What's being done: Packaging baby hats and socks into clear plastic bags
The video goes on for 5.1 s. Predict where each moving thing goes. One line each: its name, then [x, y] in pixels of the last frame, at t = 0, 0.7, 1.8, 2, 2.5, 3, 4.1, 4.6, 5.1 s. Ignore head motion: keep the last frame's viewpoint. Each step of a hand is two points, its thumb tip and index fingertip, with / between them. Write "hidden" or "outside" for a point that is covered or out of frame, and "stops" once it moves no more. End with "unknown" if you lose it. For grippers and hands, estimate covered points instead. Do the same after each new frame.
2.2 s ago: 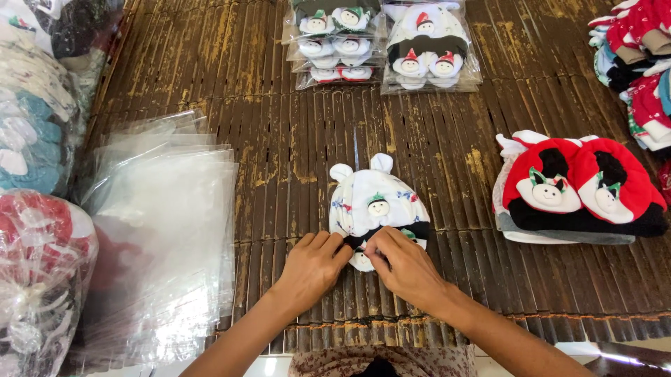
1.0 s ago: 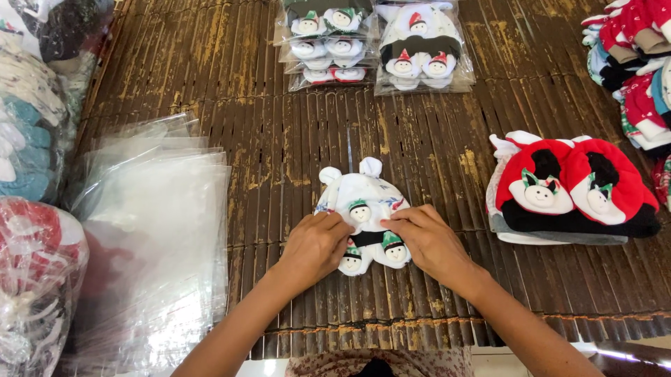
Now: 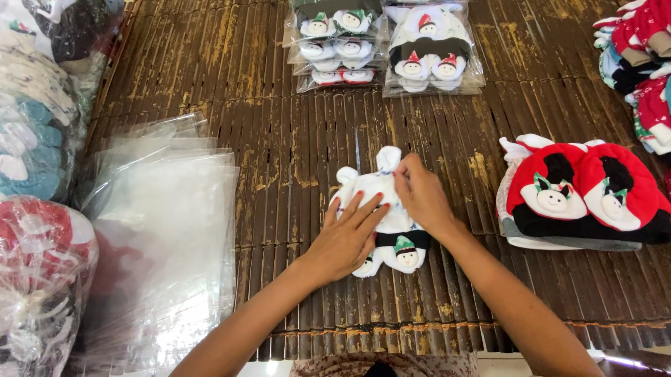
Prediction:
white baby hat and socks set: [380, 215] [388, 209] [392, 206] [392, 206] [387, 209] stops
clear plastic bag: hidden hidden hidden hidden hidden hidden [210, 182] [332, 145] [355, 150]
left hand: [368, 234]/[386, 207] [366, 166]/[366, 152] [392, 156]/[391, 151] [394, 159]/[384, 153] [358, 168]/[339, 157] [353, 192]/[347, 154] [243, 196]/[236, 199] [393, 222]/[375, 176] [360, 181]/[355, 183]
right hand: [397, 177]/[399, 175] [378, 220]/[370, 192] [364, 241]/[358, 208] [363, 241]/[358, 209] [423, 199]/[408, 186] [411, 209]/[404, 203] [399, 209]/[390, 198] [394, 190]/[392, 200] [438, 169]/[429, 172]

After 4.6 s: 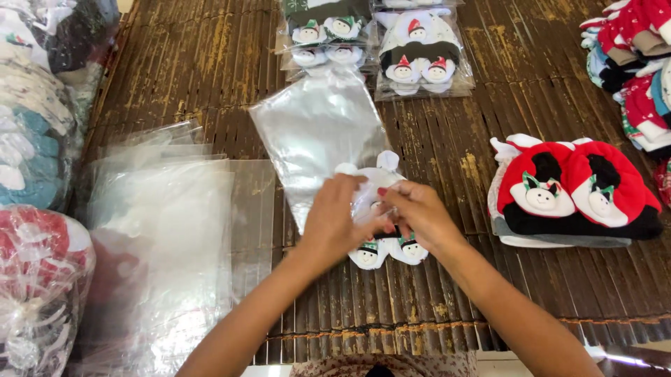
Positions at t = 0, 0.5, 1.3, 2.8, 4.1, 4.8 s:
white baby hat and socks set: [386, 213] [386, 213] [386, 213] [385, 239] [381, 239] [382, 212]
clear plastic bag: [323, 147] [347, 152] [346, 158] [344, 151] [348, 164] [346, 167]
left hand: [385, 222]/[366, 177] [352, 182]/[347, 183] [367, 209]/[359, 208] [368, 188]/[376, 183] [365, 221]/[382, 198] [374, 213]/[388, 184]
right hand: [386, 190]/[384, 200] [428, 168]/[420, 171] [381, 207]/[389, 203] [364, 246]/[355, 214] [396, 249]/[409, 233] [424, 202]/[424, 199]

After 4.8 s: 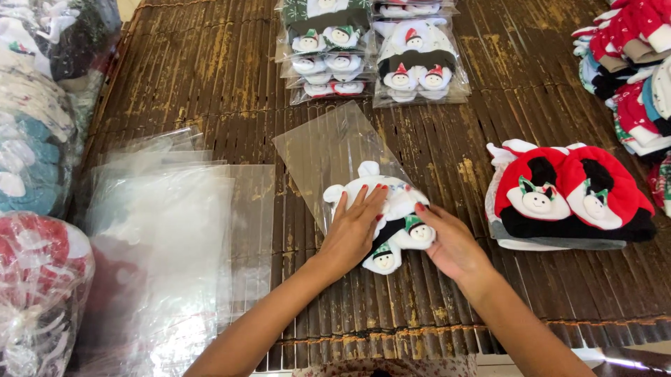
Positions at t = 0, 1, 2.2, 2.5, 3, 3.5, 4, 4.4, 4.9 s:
white baby hat and socks set: [380, 218] [385, 196] [388, 212] [400, 223] [402, 231] [382, 190] [376, 181] [373, 177] [372, 178]
clear plastic bag: [344, 173] [361, 170] [395, 225] [410, 240] [406, 249] [385, 208] [383, 198] [375, 193] [373, 198]
left hand: [372, 219]/[385, 190] [388, 218]/[399, 184] [435, 280]/[444, 253] [419, 298]/[430, 252] [354, 246]/[343, 196] [345, 206]/[320, 172] [343, 231]/[329, 180] [328, 226]/[314, 179] [324, 219]/[310, 185]
right hand: [421, 207]/[421, 204] [397, 216]/[401, 201] [396, 271]/[405, 247] [421, 271]/[430, 244] [411, 312]/[390, 285] [372, 249]/[368, 217] [367, 229]/[363, 206] [363, 244]/[360, 212] [445, 227]/[435, 226]

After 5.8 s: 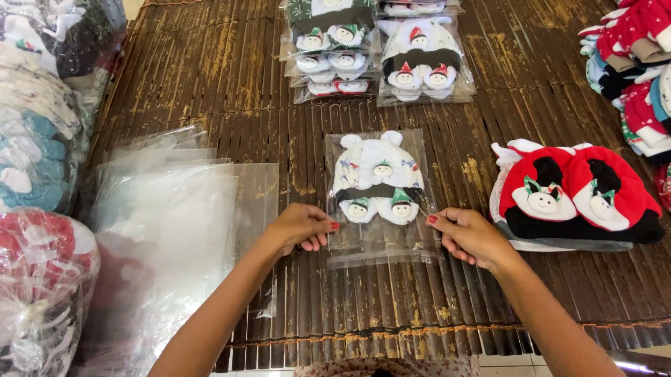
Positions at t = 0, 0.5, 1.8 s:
clear plastic bag: [380, 197] [380, 173] [383, 172]
left hand: [333, 226]/[332, 223] [327, 209]/[326, 206] [348, 175]/[338, 169]
right hand: [436, 219]/[432, 224] [443, 194]/[439, 196] [426, 203]/[430, 185]

